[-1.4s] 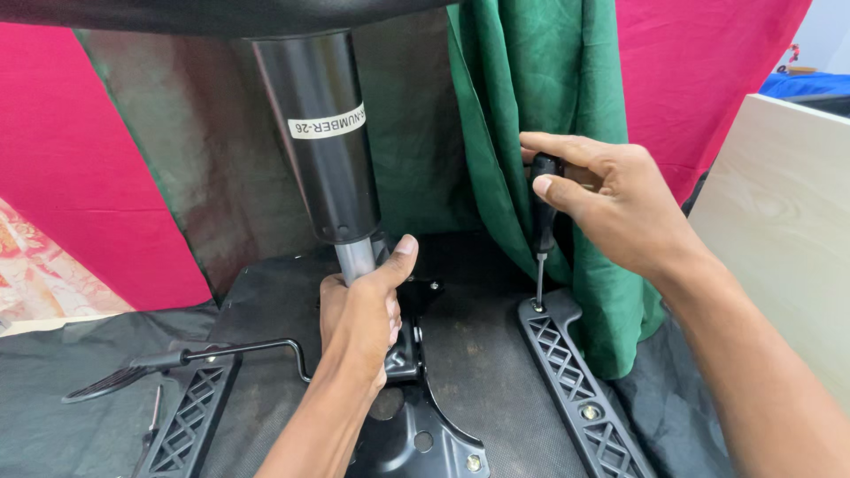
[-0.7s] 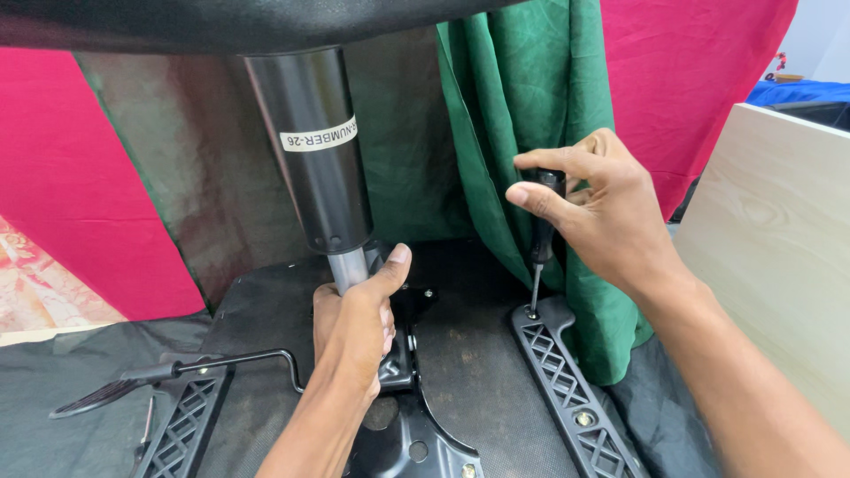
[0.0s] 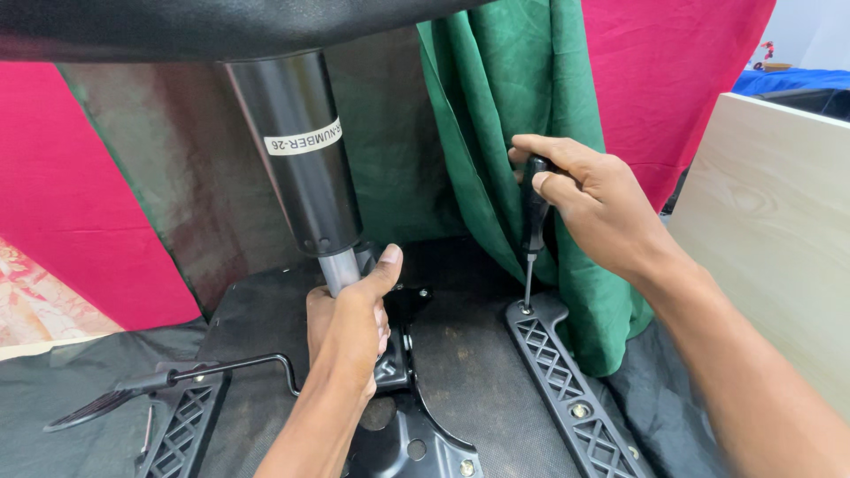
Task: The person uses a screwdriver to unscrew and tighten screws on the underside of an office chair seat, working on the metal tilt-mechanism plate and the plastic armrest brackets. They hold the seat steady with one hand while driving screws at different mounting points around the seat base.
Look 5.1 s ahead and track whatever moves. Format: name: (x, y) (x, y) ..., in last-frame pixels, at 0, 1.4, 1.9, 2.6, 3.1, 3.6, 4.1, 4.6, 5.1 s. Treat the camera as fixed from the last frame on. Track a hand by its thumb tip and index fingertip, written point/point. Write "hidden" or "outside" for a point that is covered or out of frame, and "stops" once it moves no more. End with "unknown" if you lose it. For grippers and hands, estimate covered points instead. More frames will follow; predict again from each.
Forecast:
black-handled screwdriver: (534, 223) (535, 227) (535, 226) (543, 230) (537, 231) (537, 229) (552, 235) (686, 355) (631, 431)
black office chair: (402, 418) (402, 418) (402, 418) (402, 418) (402, 418) (402, 418) (402, 418) (402, 418) (403, 442)
left hand: (393, 252)/(367, 295) (397, 251)/(370, 293) (392, 252)/(364, 294) (393, 252)/(361, 298) (392, 255)/(363, 300) (393, 252)/(369, 292) (393, 250)/(363, 297) (401, 266)/(379, 294) (395, 265)/(387, 297)
right hand: (535, 178)/(514, 141) (510, 189)/(521, 154) (516, 189)/(518, 154) (520, 187)/(548, 159) (530, 202)/(516, 159) (525, 187)/(519, 149) (529, 201)/(548, 156) (750, 301)/(758, 270) (657, 352)/(600, 361)

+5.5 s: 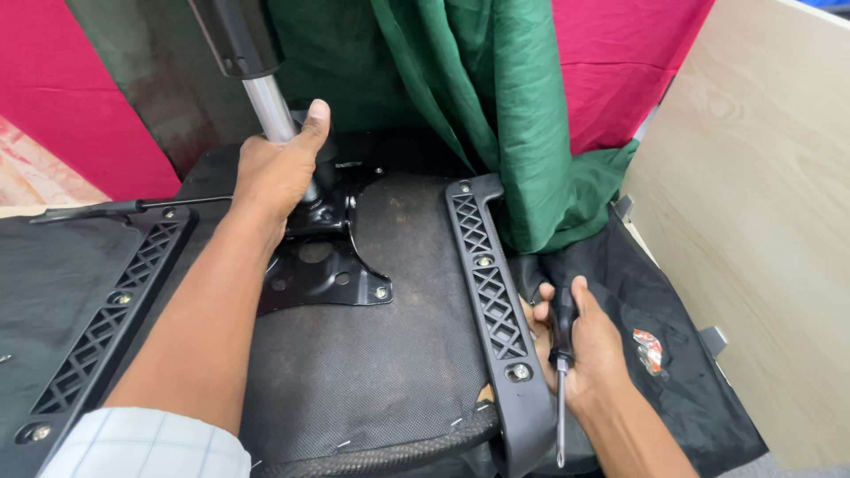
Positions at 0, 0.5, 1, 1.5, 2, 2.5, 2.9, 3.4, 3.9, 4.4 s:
black-handled screwdriver: (562, 339) (540, 333) (550, 376) (546, 366) (554, 374) (547, 310) (571, 265) (619, 259) (616, 271) (589, 280)
black office chair: (325, 263) (321, 265) (315, 253) (304, 275) (308, 278) (305, 281) (303, 301) stops
left hand: (324, 105)/(314, 147) (331, 127)/(291, 150) (372, 208)/(282, 188) (487, 449)/(445, 401) (526, 405)/(513, 384) (528, 425)/(526, 402) (526, 414)/(522, 395) (521, 419)/(520, 395) (533, 417)/(517, 393) (524, 397)/(515, 392)
right hand: (578, 276)/(544, 291) (509, 266)/(490, 286) (493, 264)/(484, 287) (489, 265)/(482, 287) (498, 264)/(488, 286) (516, 279)/(530, 294) (541, 246)/(564, 230) (600, 217)/(703, 150) (575, 238)/(688, 132) (572, 262)/(606, 146)

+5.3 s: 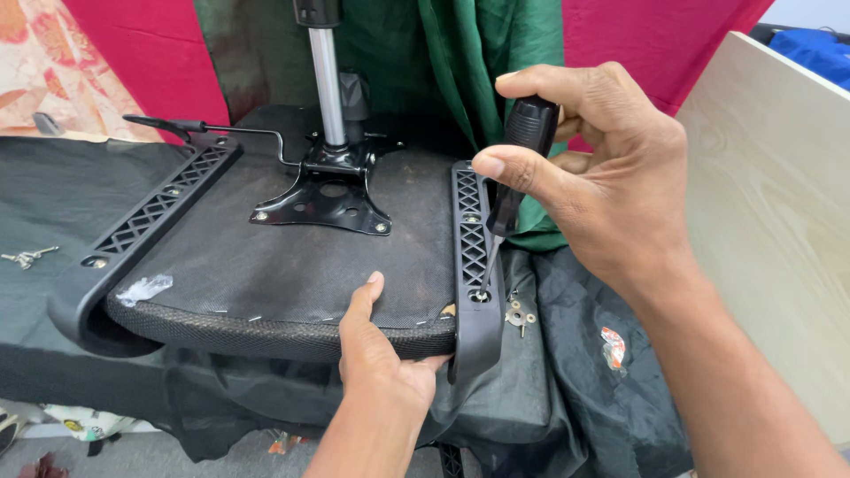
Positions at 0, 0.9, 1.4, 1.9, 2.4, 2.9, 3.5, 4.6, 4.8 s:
black-handled screwdriver: (511, 190) (497, 189) (509, 182) (532, 187) (532, 185) (514, 185) (519, 181) (497, 182) (504, 182)
black office chair: (329, 210) (311, 205) (306, 210) (306, 204) (313, 202) (313, 201) (308, 198) (299, 204) (301, 203)
left hand: (378, 272)/(395, 298) (353, 285)/(323, 345) (361, 293)/(333, 342) (366, 292)/(330, 340) (370, 292)/(335, 337) (372, 295)/(336, 345) (374, 294)/(337, 343) (366, 293)/(338, 345) (367, 291)/(336, 344)
right hand: (487, 159)/(512, 88) (498, 154)/(514, 82) (513, 154)/(530, 72) (557, 145)/(576, 72) (541, 149)/(564, 71) (531, 127)/(546, 72) (518, 123)/(547, 59) (500, 129)/(523, 69) (525, 112)/(520, 70)

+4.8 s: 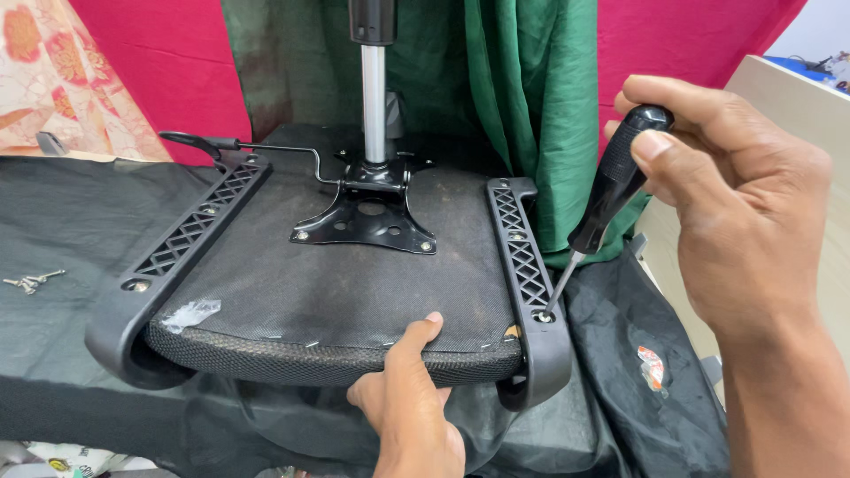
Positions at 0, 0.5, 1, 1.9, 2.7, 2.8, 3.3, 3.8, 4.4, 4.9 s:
right hand: (635, 133)/(627, 93) (620, 130)/(631, 85) (607, 136)/(618, 90) (613, 154)/(633, 89) (619, 151)/(644, 99) (608, 152)/(639, 105) (608, 157)/(648, 90) (607, 159)/(650, 89) (633, 145)/(643, 104) (626, 148)/(643, 97)

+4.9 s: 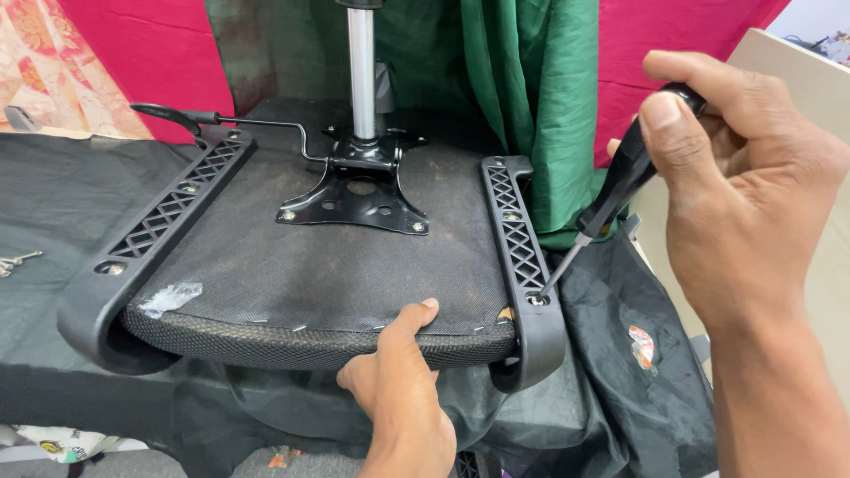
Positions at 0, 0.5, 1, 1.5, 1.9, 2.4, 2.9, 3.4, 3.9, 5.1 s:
black-handled screwdriver: (616, 189) (614, 186) (621, 183) (616, 187) (611, 183) (618, 186) (607, 180) (620, 182) (595, 183) (615, 178)
left hand: (421, 299)/(378, 349) (422, 300)/(377, 351) (424, 301)/(380, 352) (424, 300)/(377, 354) (423, 300)/(377, 351) (425, 303)/(379, 353) (425, 303)/(380, 350) (416, 298)/(407, 320) (416, 300)/(411, 319) (422, 300)/(415, 324)
right hand: (638, 118)/(659, 61) (639, 118)/(654, 61) (643, 110)/(650, 61) (599, 128)/(649, 67) (625, 131)/(650, 65) (665, 123)/(646, 65) (649, 97)/(630, 58) (619, 116)/(650, 74) (594, 122)/(625, 79) (647, 119)/(649, 59)

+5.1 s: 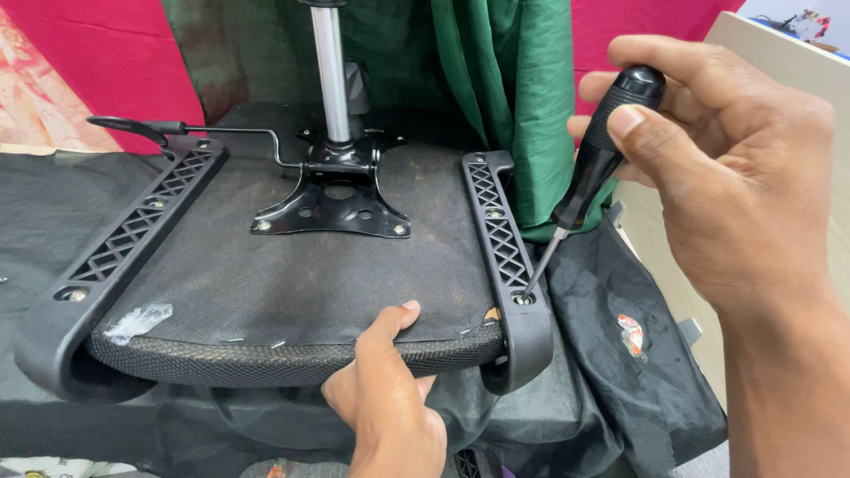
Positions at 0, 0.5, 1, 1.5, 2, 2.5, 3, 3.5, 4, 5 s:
black-handled screwdriver: (590, 178) (589, 182) (587, 190) (596, 193) (594, 187) (581, 195) (609, 195) (594, 200) (583, 196) (326, 259)
right hand: (617, 118)/(616, 57) (607, 97)/(612, 56) (573, 129)/(614, 69) (597, 138)/(638, 73) (620, 134)/(623, 63) (578, 126)/(590, 75) (605, 115)/(637, 78) (602, 157)/(578, 96) (560, 152)/(575, 85) (340, 283)/(349, 251)

